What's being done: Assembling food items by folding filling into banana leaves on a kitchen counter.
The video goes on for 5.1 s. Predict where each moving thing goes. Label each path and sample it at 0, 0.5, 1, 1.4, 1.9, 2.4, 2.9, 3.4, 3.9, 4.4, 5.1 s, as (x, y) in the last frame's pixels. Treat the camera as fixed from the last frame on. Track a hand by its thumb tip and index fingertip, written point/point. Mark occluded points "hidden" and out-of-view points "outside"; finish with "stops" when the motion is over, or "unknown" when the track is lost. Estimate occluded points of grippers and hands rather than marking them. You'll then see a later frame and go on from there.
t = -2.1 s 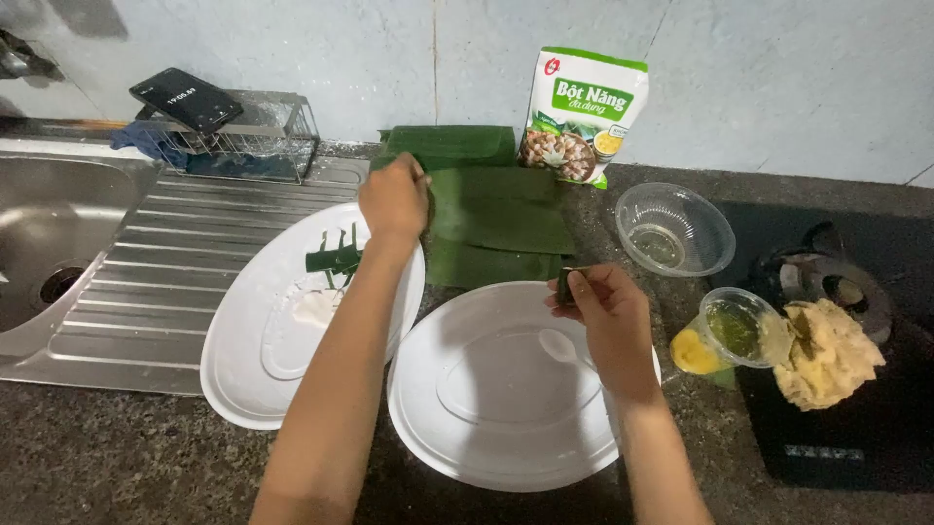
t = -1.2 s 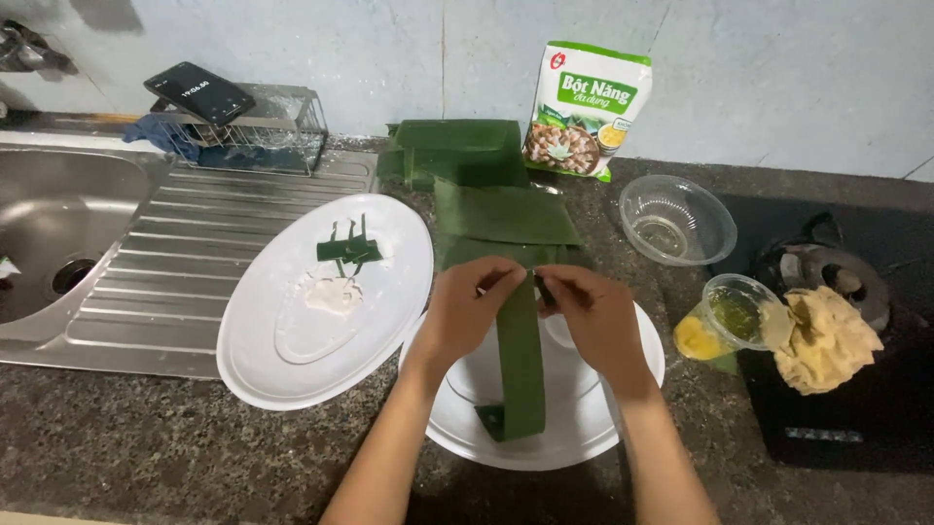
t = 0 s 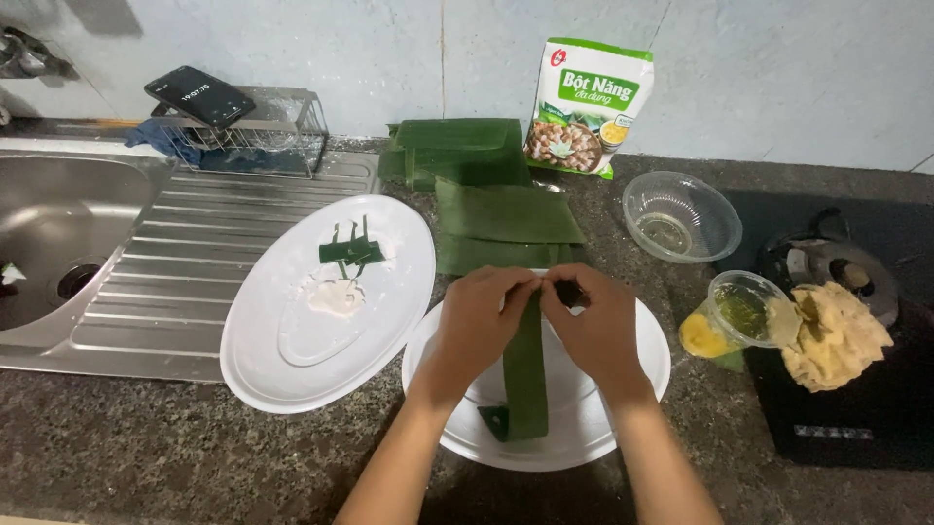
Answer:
small folded banana leaf parcel: (568, 293) hidden hidden hidden hidden (558, 270) (532, 283) (530, 285) (537, 292) stops
long banana leaf strip: (525, 365) (495, 257) (375, 166) (448, 196) (460, 207) stops
thin banana leaf tie: hidden hidden (658, 284) (557, 312) (559, 295) (500, 293) (515, 319) (508, 309) (528, 317) stops
left hand: (533, 285)/(537, 280) (383, 219)/(397, 220) (318, 151)/(318, 139) (442, 169)/(410, 145) (525, 329)/(536, 332) (507, 286)/(504, 275) (541, 309)/(537, 279) (527, 291)/(525, 275) (538, 292)/(543, 285) (534, 293)/(535, 286) (536, 298)/(537, 295)
right hand: (546, 284)/(546, 278) (654, 254)/(651, 248) (721, 248)/(720, 252) (621, 259)/(613, 257) (620, 254)/(613, 248) (557, 282)/(564, 258) (543, 290)/(544, 278) (554, 276)/(540, 289) (545, 275)/(537, 280) (543, 275)/(535, 284) (540, 271)/(537, 275)

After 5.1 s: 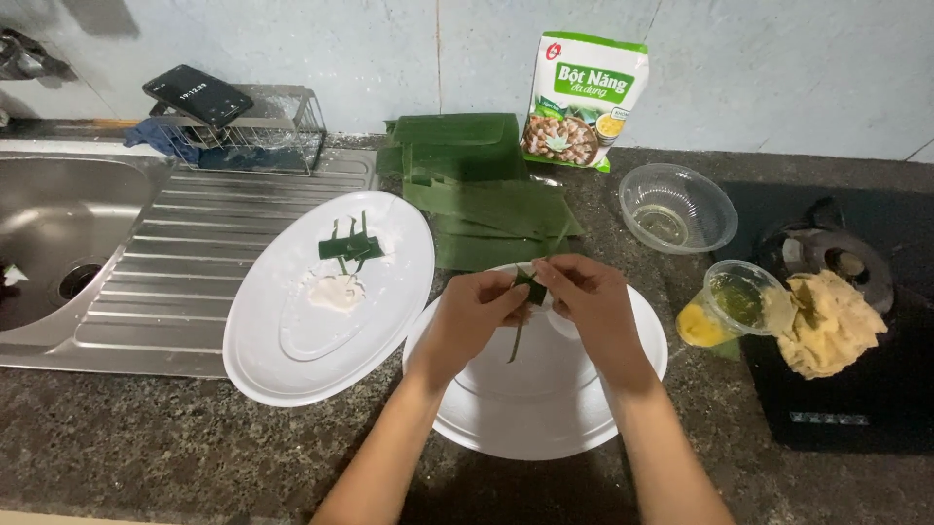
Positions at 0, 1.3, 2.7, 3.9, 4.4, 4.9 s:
small folded banana leaf parcel: (531, 286) (518, 293) (526, 334) (528, 358) (532, 370) (533, 370)
thin banana leaf tie: (524, 308) (507, 311) (503, 349) (517, 361) (526, 356) (535, 351)
left hand: (534, 291)/(534, 288) (510, 294)/(506, 290) (542, 343)/(532, 339) (502, 365)/(506, 367) (533, 349)/(527, 354) (530, 356)/(529, 351)
right hand: (537, 265)/(535, 269) (536, 291)/(522, 275) (530, 317)/(533, 304) (531, 355)/(540, 348) (535, 359)/(543, 353) (549, 357)/(537, 350)

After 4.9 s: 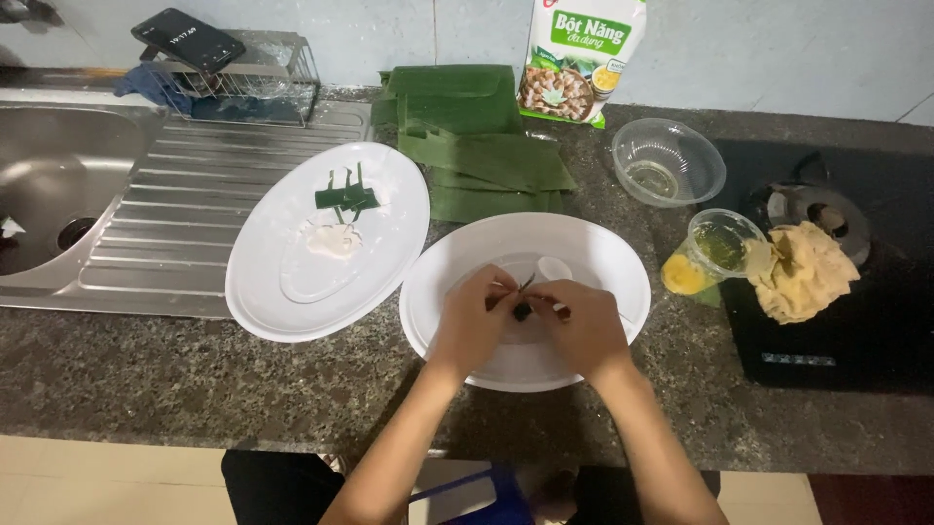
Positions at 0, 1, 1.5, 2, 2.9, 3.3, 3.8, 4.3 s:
thin banana leaf tie: (522, 290) (519, 299) (521, 301) (522, 301) (523, 300) (513, 302) (505, 304) (514, 304)
left hand: (518, 294)/(517, 290) (523, 287)/(526, 295) (523, 290)/(530, 296) (528, 306)/(530, 303) (520, 309)/(511, 314) (488, 311)/(488, 316) (482, 307)/(482, 315) (491, 303)/(488, 308)
right hand: (536, 296)/(525, 290) (533, 309)/(529, 303) (533, 310)/(525, 303) (527, 308)/(532, 304) (542, 289)/(534, 289) (547, 294)/(540, 296) (548, 309)/(542, 314) (530, 314)/(526, 321)

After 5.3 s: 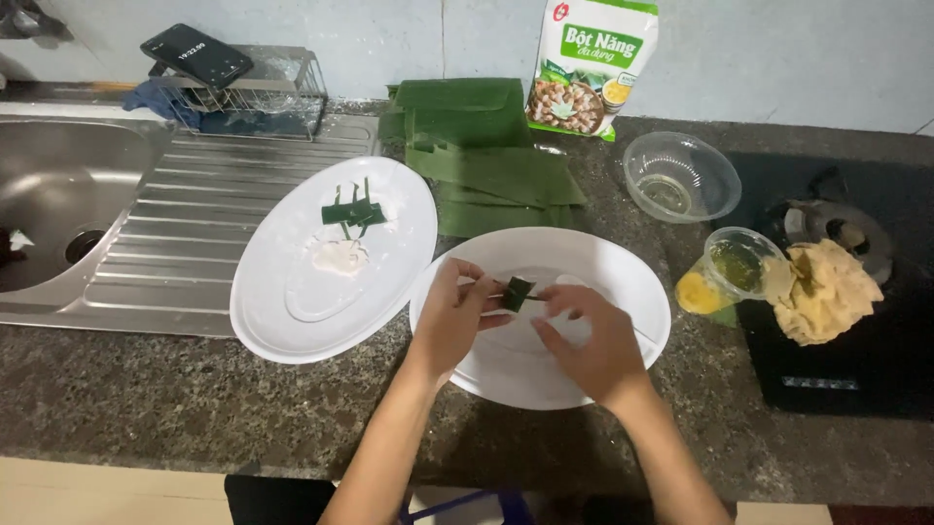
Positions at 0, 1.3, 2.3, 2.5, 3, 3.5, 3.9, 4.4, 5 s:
small folded banana leaf parcel: (515, 293) (516, 223) (524, 222) (520, 228) (528, 232) (530, 233) (530, 235) (531, 251) (531, 243)
thin banana leaf tie: (518, 295) (513, 221) (513, 218) (517, 225) (520, 228) (521, 229) (519, 230) (518, 240) (522, 237)
left hand: (489, 277)/(491, 273) (483, 209)/(489, 209) (526, 224)/(500, 202) (519, 227)/(492, 206) (524, 231)/(499, 207) (525, 236)/(501, 207) (526, 231)/(503, 206) (532, 251)/(502, 220) (536, 247)/(502, 217)
right hand: (536, 322)/(547, 314) (537, 231)/(518, 224) (526, 228)/(526, 230) (512, 258)/(535, 193) (514, 253)/(522, 208) (514, 254)/(519, 213) (513, 256)/(519, 213) (538, 238)/(530, 236) (535, 225)/(530, 234)

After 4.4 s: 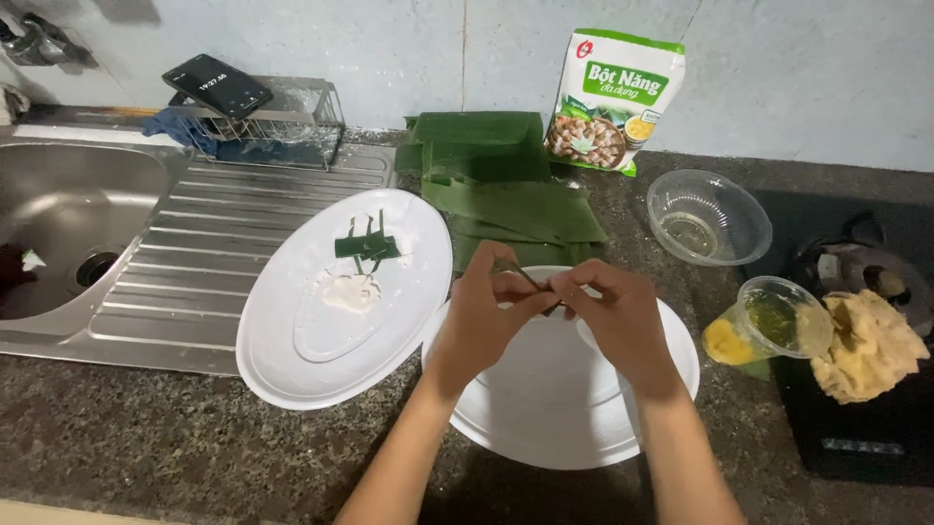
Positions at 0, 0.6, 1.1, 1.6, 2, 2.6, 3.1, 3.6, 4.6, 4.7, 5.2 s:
small folded banana leaf parcel: (552, 296) (553, 289) (392, 211) (394, 240) stops
thin banana leaf tie: (539, 286) (544, 284) (385, 202) (405, 234) (406, 248) (391, 235) stops
wide banana leaf piece: (537, 211) (537, 211) (537, 211) (537, 211) (537, 211) (537, 211) (542, 207) (551, 206) (531, 114) (528, 83) (572, 208)
left hand: (555, 302)/(524, 266) (560, 298)/(523, 263) (392, 214)/(378, 192) (381, 229)/(388, 226) (394, 254)/(397, 235) (464, 229)/(464, 216) (490, 216)/(494, 197) (545, 204)/(540, 201) (491, 114)/(494, 117) (478, 99)/(483, 99) (531, 244)/(525, 220)
right hand: (561, 285)/(553, 283) (559, 273)/(552, 281) (573, 262)/(566, 249) (574, 265)/(568, 255) (578, 265)/(570, 255) (626, 255)/(614, 244) (645, 249)/(634, 235) (639, 249)/(625, 237) (639, 249)/(627, 239) (636, 249)/(623, 242) (602, 167)/(603, 145)

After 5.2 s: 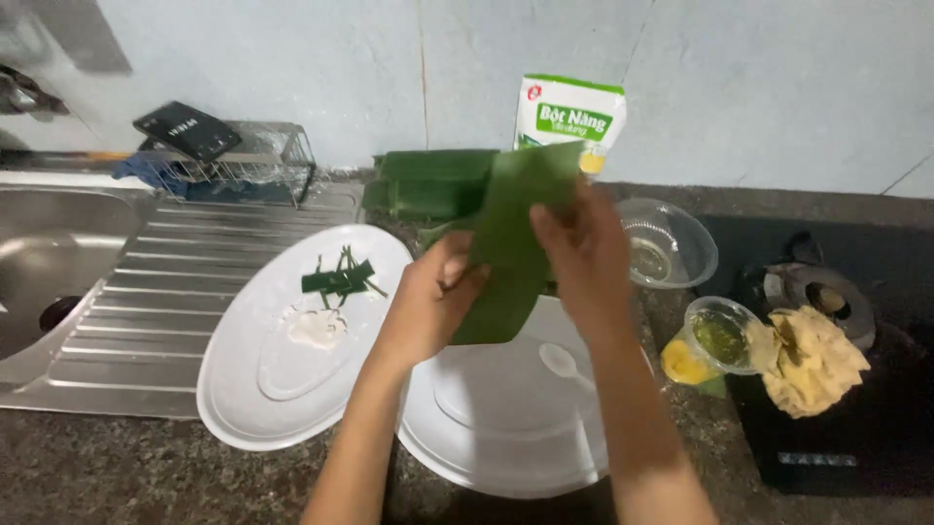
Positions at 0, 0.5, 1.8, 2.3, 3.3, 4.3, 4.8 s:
wide banana leaf piece: (514, 241) (492, 239) (493, 253) (499, 243) (489, 251) (411, 177) (354, 141)
narrow banana leaf piece: hidden hidden hidden hidden hidden (559, 209) (639, 251)
left hand: (484, 274)/(479, 252) (498, 159)/(498, 155) (510, 190)/(523, 184) (511, 188)/(527, 187) (514, 189)/(522, 184) (331, 101)/(328, 96) (233, 127)/(225, 115)
right hand: (539, 202)/(543, 183) (529, 172)/(533, 180) (543, 198)/(538, 187) (540, 190)/(537, 185) (545, 190)/(539, 173) (633, 156)/(640, 148) (737, 158)/(734, 149)

